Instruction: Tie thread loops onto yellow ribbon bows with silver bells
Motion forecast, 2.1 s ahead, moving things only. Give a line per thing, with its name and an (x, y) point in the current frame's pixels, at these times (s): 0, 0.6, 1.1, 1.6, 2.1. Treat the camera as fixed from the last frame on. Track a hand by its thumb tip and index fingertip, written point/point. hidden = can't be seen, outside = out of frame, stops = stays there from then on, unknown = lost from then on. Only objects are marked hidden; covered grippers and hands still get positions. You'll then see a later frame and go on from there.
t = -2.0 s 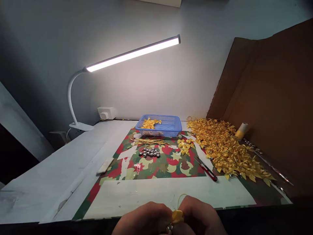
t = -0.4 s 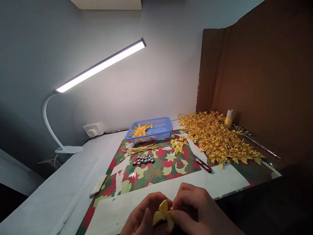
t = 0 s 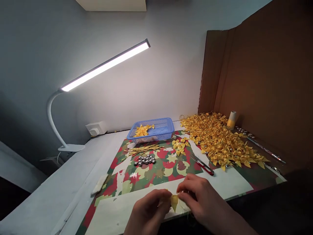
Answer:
yellow ribbon bow with silver bell: (174, 202) (170, 195) (167, 196) stops
needle with yellow thread: (185, 206) (185, 194) (189, 193) (190, 191) (189, 190)
left hand: (172, 198)/(173, 197) (168, 191)/(171, 196) (147, 154)/(146, 155) (154, 148)/(152, 147) (154, 140)/(153, 141)
right hand: (181, 192)/(179, 201) (185, 177)/(179, 175) (194, 168)/(190, 165) (194, 166)/(190, 165) (196, 166)/(190, 163)

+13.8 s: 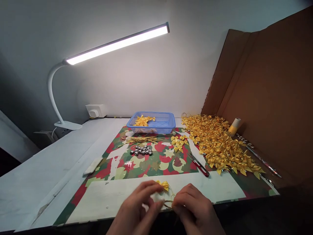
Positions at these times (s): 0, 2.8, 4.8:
yellow ribbon bow with silver bell: (164, 187) (173, 198) (170, 215)
needle with yellow thread: (172, 195) (175, 222) hidden
right hand: (178, 204)/(177, 215) (180, 199)/(173, 201) unknown

